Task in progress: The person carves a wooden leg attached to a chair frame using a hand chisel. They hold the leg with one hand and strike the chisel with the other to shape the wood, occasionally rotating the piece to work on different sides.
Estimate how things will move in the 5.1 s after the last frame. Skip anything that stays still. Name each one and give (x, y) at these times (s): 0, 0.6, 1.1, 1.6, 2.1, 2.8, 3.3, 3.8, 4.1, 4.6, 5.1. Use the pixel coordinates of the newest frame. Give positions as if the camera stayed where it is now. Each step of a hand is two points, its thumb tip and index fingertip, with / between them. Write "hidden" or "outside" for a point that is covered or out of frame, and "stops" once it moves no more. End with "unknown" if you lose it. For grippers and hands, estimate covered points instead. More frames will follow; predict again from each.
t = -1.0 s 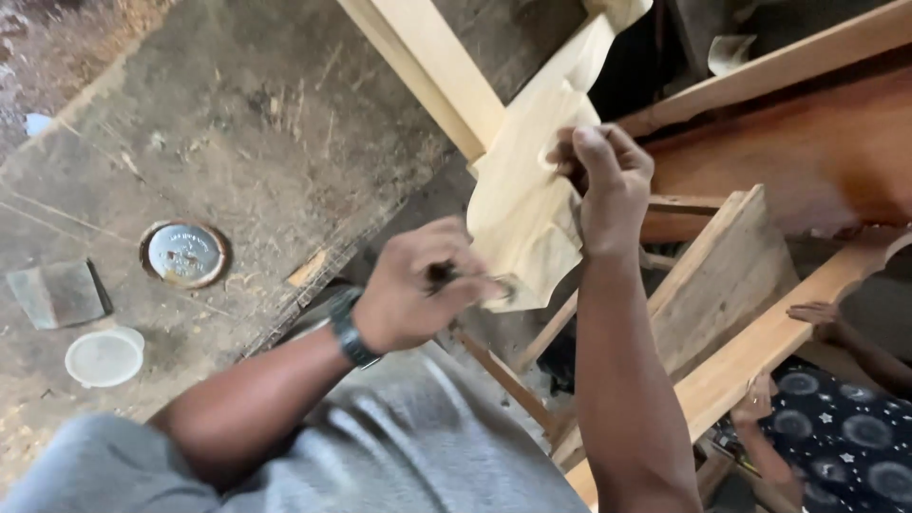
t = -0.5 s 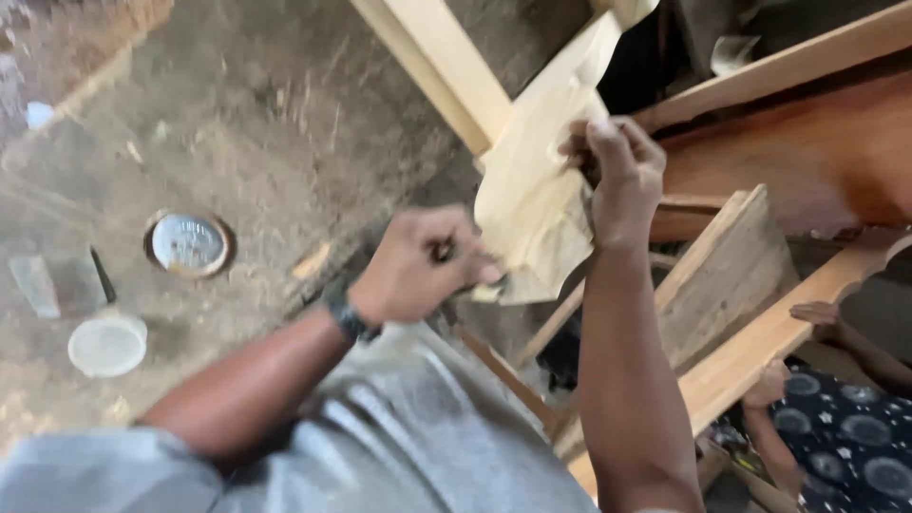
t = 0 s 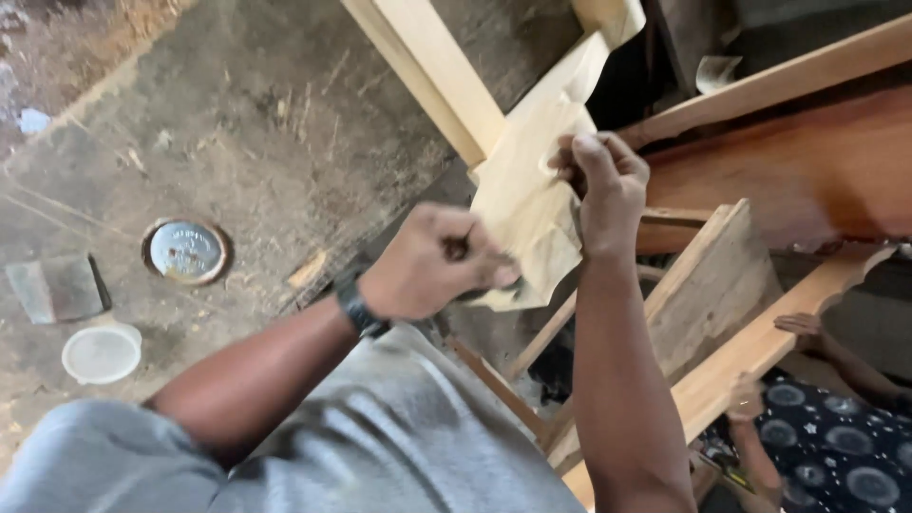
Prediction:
pale wooden chair frame with carved legs: (514, 138) (516, 136) (515, 134) (510, 135) (514, 137) (522, 109) (522, 109) (518, 88) stops
small folded dark sandpaper: (482, 276) (505, 268) (456, 276) (481, 269) (481, 275) (420, 276) (588, 338) (626, 243) (580, 254) (623, 173) (614, 147)
left hand: (517, 270)/(492, 265) (534, 271)/(513, 266) (488, 281)/(464, 273) (519, 277)/(491, 268) (513, 278)/(486, 274) (385, 262)/(371, 310) (470, 317)/(500, 173) (525, 297)/(550, 239) (518, 301)/(543, 174) (515, 291)/(541, 186) (516, 295)/(542, 186)
right hand: (577, 137)/(564, 144) (577, 133)/(562, 138) (579, 139)/(563, 144) (577, 140)/(563, 144) (577, 141)/(563, 142) (604, 345)/(525, 336) (593, 318)/(593, 305) (626, 221)/(604, 218) (535, 245)/(563, 271) (585, 168)/(614, 203) (577, 156)/(620, 171)

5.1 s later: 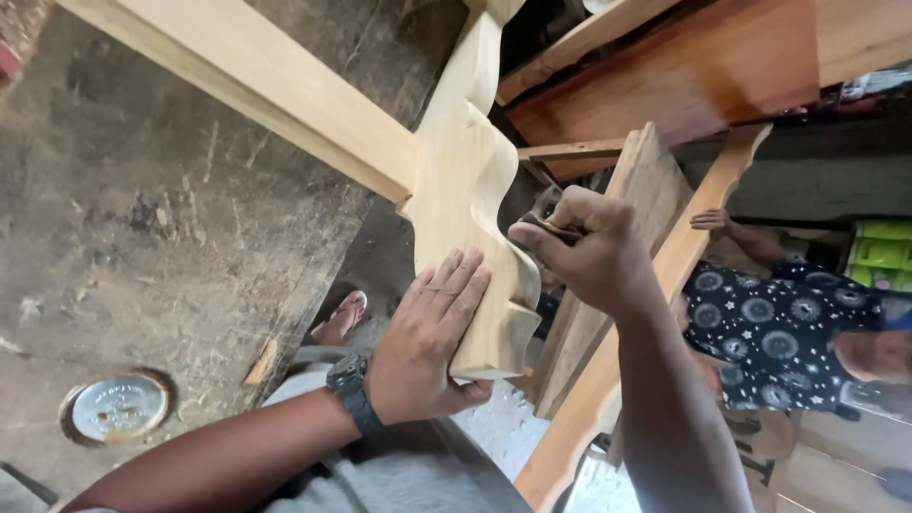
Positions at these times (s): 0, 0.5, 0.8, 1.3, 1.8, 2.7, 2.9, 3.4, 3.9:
pale wooden chair frame with carved legs: (430, 157) (429, 158) (425, 161) (442, 165) (467, 169) (443, 167) (432, 159) (431, 163) (370, 107)
small folded dark sandpaper: (547, 219) (521, 247) (519, 185) (497, 186) (500, 130) (532, 168) (494, 134) (490, 100) (437, 82)
left hand: (492, 380)/(487, 271) (496, 386)/(481, 268) (486, 382)/(484, 274) (506, 390)/(489, 278) (517, 381)/(534, 299) outside outside/(108, 4) (253, 29)/(210, 47) outside
right hand: (514, 235)/(558, 243) (486, 255)/(529, 263) (484, 185)/(523, 197) (470, 194)/(509, 209) (476, 129)/(516, 148) (532, 139)/(521, 129) (496, 106)/(492, 114) (472, 81)/(485, 107) (431, 35)/(422, 58)

